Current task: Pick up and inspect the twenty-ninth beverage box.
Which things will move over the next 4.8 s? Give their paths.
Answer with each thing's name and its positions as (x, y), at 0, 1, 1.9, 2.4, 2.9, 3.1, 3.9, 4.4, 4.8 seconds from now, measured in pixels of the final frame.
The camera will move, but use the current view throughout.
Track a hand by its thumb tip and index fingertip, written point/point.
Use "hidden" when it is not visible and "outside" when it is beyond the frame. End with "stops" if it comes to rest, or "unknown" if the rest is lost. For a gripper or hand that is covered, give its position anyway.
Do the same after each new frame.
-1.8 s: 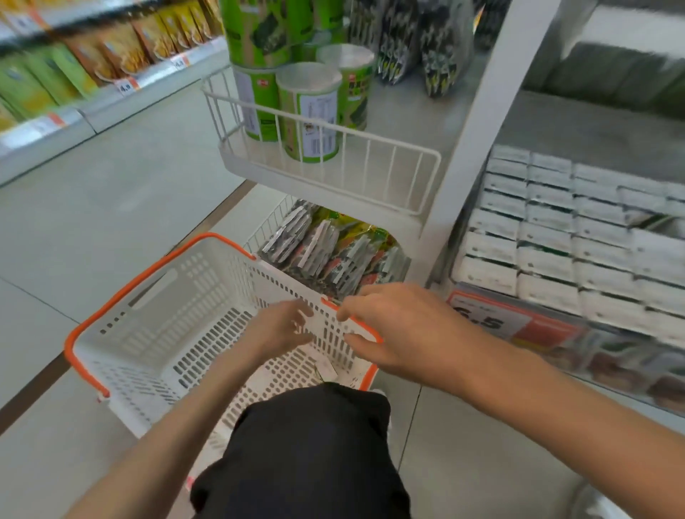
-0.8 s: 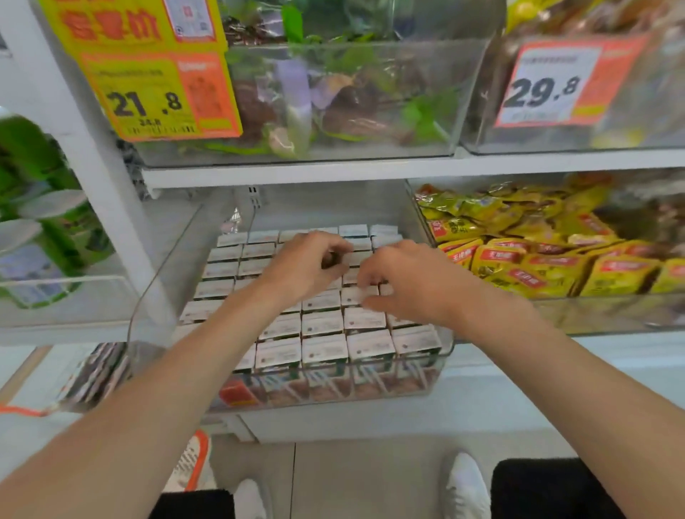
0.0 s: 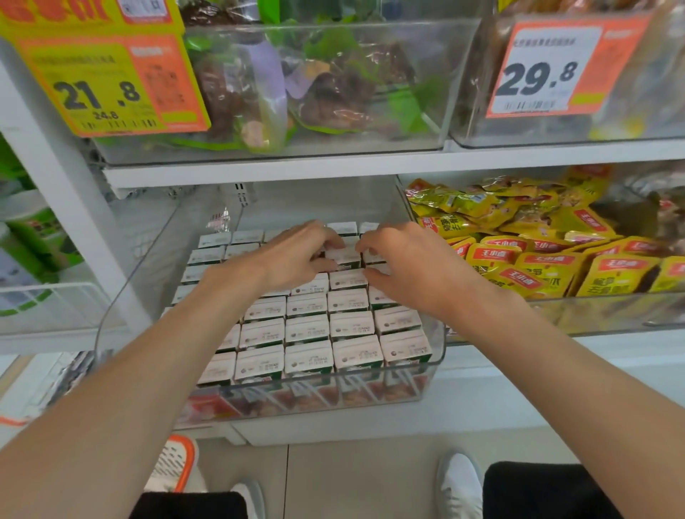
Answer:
small apple juice carton: (344, 256) (296, 274) (306, 283) (299, 279) (304, 277) (296, 277) (304, 272) stops
left hand: (336, 262)/(341, 244) (276, 277)/(295, 269) (281, 296)/(297, 270) (298, 289)/(303, 254) (289, 278)/(303, 266) (285, 278)/(289, 267) (284, 284)/(287, 259) (291, 284)/(309, 265) (284, 276)/(302, 262)
right hand: (368, 262)/(358, 244) (320, 277)/(327, 268) (334, 289)/(332, 293) (309, 303)/(322, 281) (315, 294)/(314, 278) (316, 290)/(320, 280) (319, 287)/(316, 276) (296, 298)/(299, 280) (305, 294)/(312, 273)

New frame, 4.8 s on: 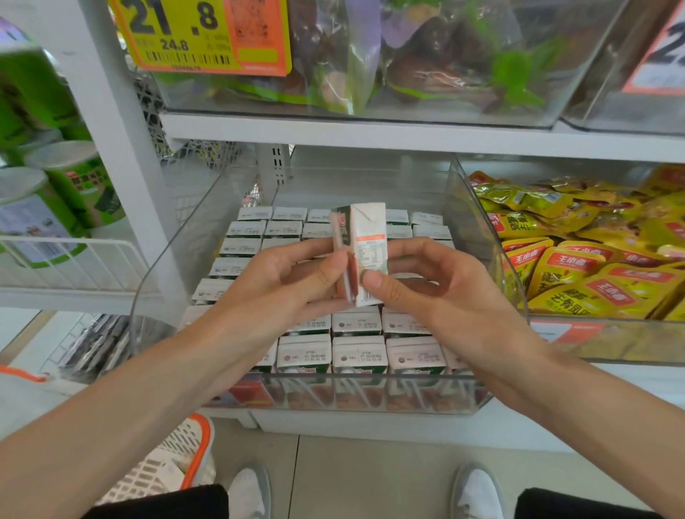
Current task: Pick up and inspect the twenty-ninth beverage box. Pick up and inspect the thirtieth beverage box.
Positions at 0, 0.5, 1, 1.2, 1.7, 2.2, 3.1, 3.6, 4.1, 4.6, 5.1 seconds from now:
small apple juice carton: (361, 255) (369, 257) (369, 257) (371, 257) (377, 267) (370, 267) (346, 257) (358, 255) (362, 248) (374, 245) (410, 226)
left hand: (347, 257)/(362, 245) (360, 292)/(360, 242) (355, 284)/(357, 235) (341, 246)/(344, 201) (341, 252)/(372, 225) (349, 219)/(360, 237) (330, 250)/(321, 202) (336, 245)/(339, 232) (350, 280)/(348, 231) (376, 274)/(363, 239) (326, 259)/(348, 236)
right hand: (368, 281)/(372, 258) (378, 295)/(379, 257) (376, 281)/(371, 243) (390, 247)/(387, 223) (391, 243)/(369, 273) (379, 265)/(340, 274) (373, 252)/(362, 254) (371, 252)/(369, 242) (369, 275)/(371, 228) (378, 220)/(382, 226) (418, 225)/(399, 193)

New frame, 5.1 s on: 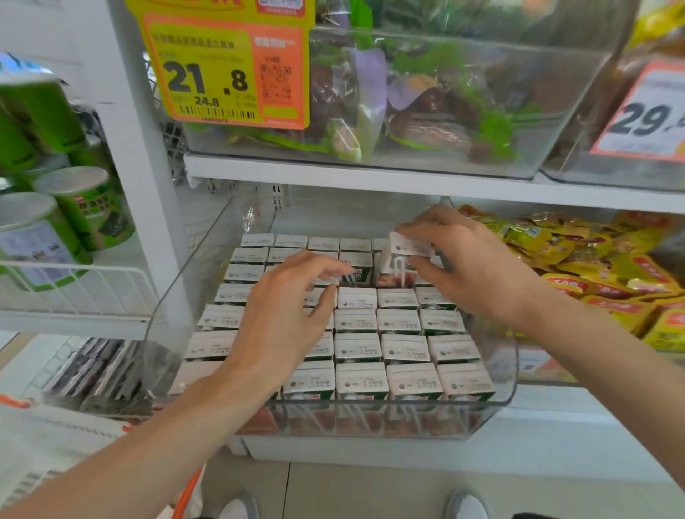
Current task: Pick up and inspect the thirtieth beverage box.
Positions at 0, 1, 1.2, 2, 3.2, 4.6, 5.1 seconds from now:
small apple juice carton: (407, 258) (394, 279) (394, 279) (394, 279) hidden hidden hidden
small apple juice carton: hidden (429, 277) (429, 277) (426, 255) (353, 290) (361, 282) (358, 284)
left hand: (330, 288)/(351, 267) (325, 292)/(349, 281) (323, 295)/(348, 284) (338, 295)/(355, 272) (333, 288)/(348, 262) (340, 293)/(347, 271) (336, 292)/(343, 277)
right hand: (414, 258)/(397, 227) (440, 276)/(421, 267) (437, 283)/(434, 271) (442, 257)/(423, 226) (380, 295)/(377, 293) (379, 294)/(372, 279) (380, 296)/(380, 293)

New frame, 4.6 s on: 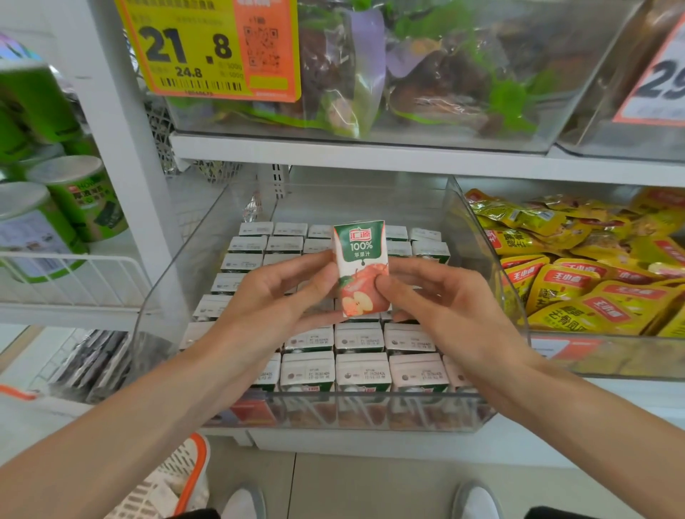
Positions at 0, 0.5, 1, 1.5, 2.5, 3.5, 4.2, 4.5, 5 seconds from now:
small apple juice carton: (362, 269) (358, 270) (368, 273) (374, 268) (388, 280) (386, 274) (381, 265) (382, 270) (357, 282)
left hand: (338, 280)/(346, 258) (335, 278)/(342, 263) (338, 287)/(354, 267) (360, 274)/(359, 255) (365, 306)/(371, 254) (343, 268)/(372, 236) (345, 263)/(366, 236) (351, 256)/(372, 231) (359, 304)/(365, 260)
right hand: (381, 281)/(373, 266) (382, 283)/(382, 280) (391, 292)/(395, 292) (384, 295)/(385, 286) (387, 304)/(387, 258) (406, 246)/(386, 249) (411, 277)/(380, 265) (403, 259)/(398, 225) (383, 307)/(384, 266)

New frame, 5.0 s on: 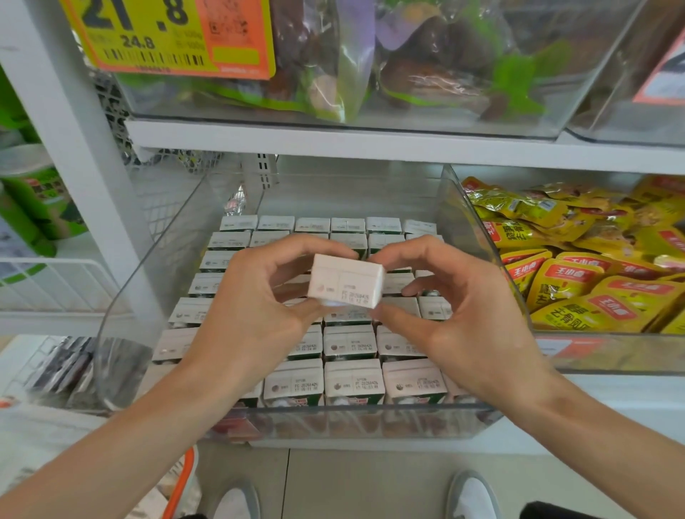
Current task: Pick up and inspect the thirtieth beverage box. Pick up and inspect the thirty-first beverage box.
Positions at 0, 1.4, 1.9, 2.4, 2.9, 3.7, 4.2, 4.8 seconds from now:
small apple juice carton: (347, 284) (453, 237) (442, 236) (434, 258) stops
small apple juice carton: hidden hidden hidden hidden (429, 242) (428, 241) (428, 218) (378, 286)
left hand: (349, 307)/(354, 260) (459, 246)/(457, 219) (439, 246)/(446, 220) (443, 249)/(445, 236) (426, 248)/(425, 230) (421, 251)/(432, 233) (414, 209)/(428, 189) (355, 245)/(365, 234)
right hand: (375, 310)/(376, 267) (397, 342)/(394, 317) (391, 361)/(395, 342) (394, 353)/(397, 341) (393, 357)/(400, 344) (391, 354)/(394, 340) (393, 355)/(397, 340) (400, 278)/(399, 257)

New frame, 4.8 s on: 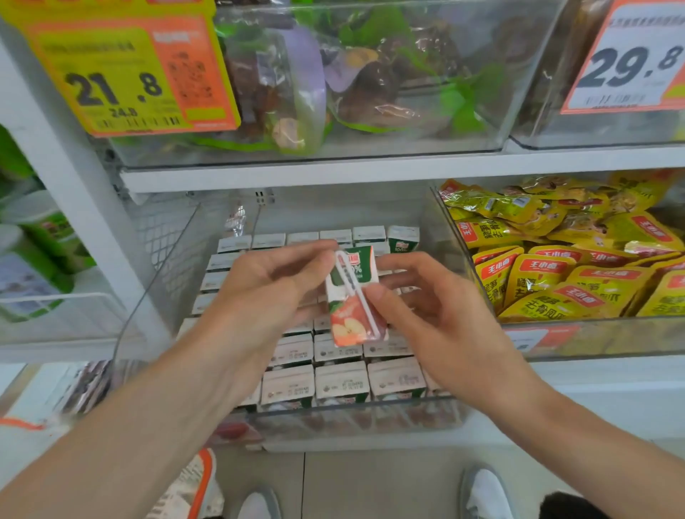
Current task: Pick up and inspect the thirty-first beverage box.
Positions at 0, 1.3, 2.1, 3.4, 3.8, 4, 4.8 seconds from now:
small apple juice carton: (355, 295) (342, 281) (340, 279) (338, 275) (343, 278) stops
left hand: (331, 260)/(341, 249) (327, 272)/(334, 261) (320, 279)/(337, 265) (314, 272)/(327, 270) (323, 289)/(330, 270) stops
right hand: (373, 287)/(373, 267) (352, 305)/(360, 273) (372, 295)/(360, 286) (373, 286)/(357, 274) (368, 294)/(369, 278) (367, 288)/(367, 283) (363, 291)/(357, 287)

